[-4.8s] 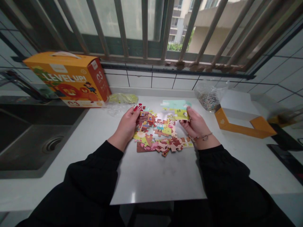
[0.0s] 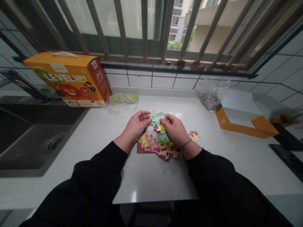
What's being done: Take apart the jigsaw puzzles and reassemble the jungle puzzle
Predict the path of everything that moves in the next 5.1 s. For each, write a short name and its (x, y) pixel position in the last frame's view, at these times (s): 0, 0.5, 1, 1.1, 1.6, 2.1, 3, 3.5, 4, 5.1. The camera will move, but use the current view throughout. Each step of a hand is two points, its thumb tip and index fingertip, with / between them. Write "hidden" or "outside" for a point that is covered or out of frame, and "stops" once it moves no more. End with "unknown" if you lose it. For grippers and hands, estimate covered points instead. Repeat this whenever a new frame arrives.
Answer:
left hand: (153, 121)/(150, 115) (156, 121)/(154, 115) (150, 116)/(148, 112) (150, 117)/(149, 113) (149, 116)/(147, 113) (152, 119)/(149, 114) (155, 120)/(150, 114) (143, 114)/(143, 112) (151, 121)/(147, 117) (155, 120)/(158, 118)
right hand: (159, 119)/(160, 118) (157, 121)/(162, 117) (160, 119)/(164, 116) (161, 118)/(164, 116) (160, 120)/(162, 117) (158, 121)/(161, 119) (158, 122)/(162, 115) (163, 122)/(163, 119) (161, 122)/(162, 119) (158, 125)/(160, 119)

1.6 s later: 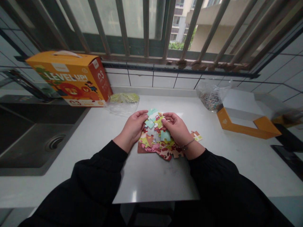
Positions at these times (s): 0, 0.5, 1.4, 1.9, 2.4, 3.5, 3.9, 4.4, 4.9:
stack of puzzle pieces: (157, 119) (158, 119) (160, 118) (164, 120) (165, 120) (162, 120) (162, 122) (162, 124) (166, 123)
left hand: (150, 116)/(148, 112) (153, 119)/(150, 114) (156, 120)/(151, 114) (143, 114)/(143, 111) (152, 121)/(148, 116) (156, 119)/(159, 118) (158, 122)/(159, 122) (157, 127)/(160, 118) (148, 129)/(145, 122)
right hand: (161, 120)/(163, 117) (159, 121)/(162, 118) (159, 121)/(163, 115) (163, 122)/(164, 119) (162, 122)/(162, 119) (159, 125)/(161, 119) (159, 126)/(160, 122) (157, 130)/(159, 120) (163, 124)/(163, 121)

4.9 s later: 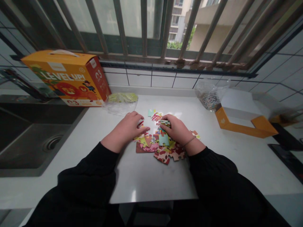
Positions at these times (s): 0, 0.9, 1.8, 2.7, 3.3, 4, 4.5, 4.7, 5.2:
stack of puzzle pieces: (164, 123) (163, 124) (161, 125) (163, 122) (165, 122) hidden hidden hidden (173, 116)
yellow-green puzzle section: (143, 139) (143, 139) (143, 139) (144, 135) (143, 126) (150, 120) (152, 121) (152, 120) (146, 117)
left hand: (147, 129)/(144, 122) (142, 129)/(137, 124) (150, 126)/(144, 123) (143, 141)/(145, 134) (147, 130)/(145, 127) (150, 125)/(148, 124) (152, 120)/(149, 122) (152, 120)/(148, 121) (146, 118)/(143, 119)
right hand: (161, 124)/(162, 121) (159, 127)/(159, 122) (156, 131)/(156, 122) (158, 124)/(160, 121) (159, 121)/(161, 123) unknown

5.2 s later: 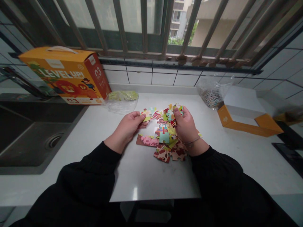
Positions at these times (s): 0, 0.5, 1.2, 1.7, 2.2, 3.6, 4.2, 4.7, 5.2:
stack of puzzle pieces: (173, 114) (160, 122) (161, 120) (161, 122) (160, 126) (168, 117) (165, 119) (164, 121) (167, 118)
mint green puzzle piece: (152, 111) (152, 111) (143, 120) (137, 125) (146, 122) hidden hidden hidden hidden
left hand: (146, 116)/(143, 118) (152, 127)/(157, 127) (151, 119)/(149, 122) (143, 130)/(136, 124) (147, 127)/(147, 122) (152, 122)/(149, 120) (152, 121)/(149, 118) (154, 124)/(153, 119) (148, 143)/(146, 137)
right hand: (174, 108)/(173, 110) (157, 124)/(158, 117) (157, 127)/(159, 118) (158, 127)/(159, 119) (156, 133)/(156, 125) (163, 119)/(165, 115) (160, 123)/(162, 117) (158, 127)/(162, 120) (161, 123)/(167, 120)

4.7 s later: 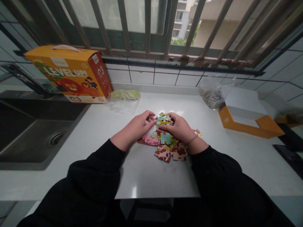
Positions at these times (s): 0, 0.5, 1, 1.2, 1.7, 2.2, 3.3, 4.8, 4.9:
stack of puzzle pieces: (165, 120) (168, 118) (172, 113) (172, 113) (163, 120) (166, 119) (166, 120) (170, 115) (170, 115)
pink and brown puzzle section: (149, 140) (149, 139) (147, 133) (150, 131) (149, 122) (151, 120) (154, 123) hidden hidden
mint green puzzle piece: (165, 137) (165, 137) (165, 137) (165, 137) (165, 137) (165, 137) (165, 137) (159, 137) (160, 130)
left hand: (155, 123)/(155, 118) (149, 142)/(147, 136) (145, 138)/(148, 131) (149, 134)/(144, 131) (152, 121)/(149, 119) (151, 120)/(149, 119) (153, 119)/(153, 119) (157, 138)/(154, 134) (157, 132)/(154, 131)
right hand: (159, 127)/(163, 119) (162, 122)/(168, 119) (166, 117)/(172, 114) (166, 117)/(172, 114) (160, 126)/(160, 118) (163, 120)/(161, 117) (167, 123)/(164, 118) (169, 113)/(169, 111) (169, 113)/(170, 111)

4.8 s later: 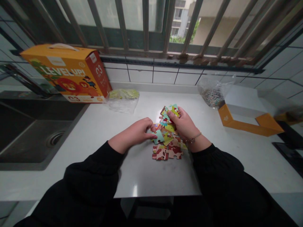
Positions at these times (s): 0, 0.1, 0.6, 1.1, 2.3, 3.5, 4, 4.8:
farm jigsaw puzzle: (167, 143) (167, 143) (167, 143) (167, 143) (171, 137) (153, 133) (153, 134) (157, 134)
stack of puzzle pieces: (170, 113) (170, 113) (169, 114) (167, 115) (179, 110) (161, 125) (160, 126) (164, 120)
mint green puzzle piece: (159, 136) (160, 129) (154, 117) (164, 117) hidden hidden hidden hidden
left hand: (156, 137)/(154, 133) (156, 131)/(153, 130) (153, 120)/(150, 121) (154, 117)/(156, 115) (173, 153)/(179, 137) (150, 136)/(149, 126) (149, 134)/(145, 129) (153, 121)/(156, 118)
right hand: (168, 112)/(168, 110) (168, 112)/(169, 110) (168, 112)/(167, 111) (166, 113)/(165, 114) (179, 103)/(179, 107) (156, 133)/(157, 122) (156, 135)/(158, 121) (160, 123)/(160, 118)

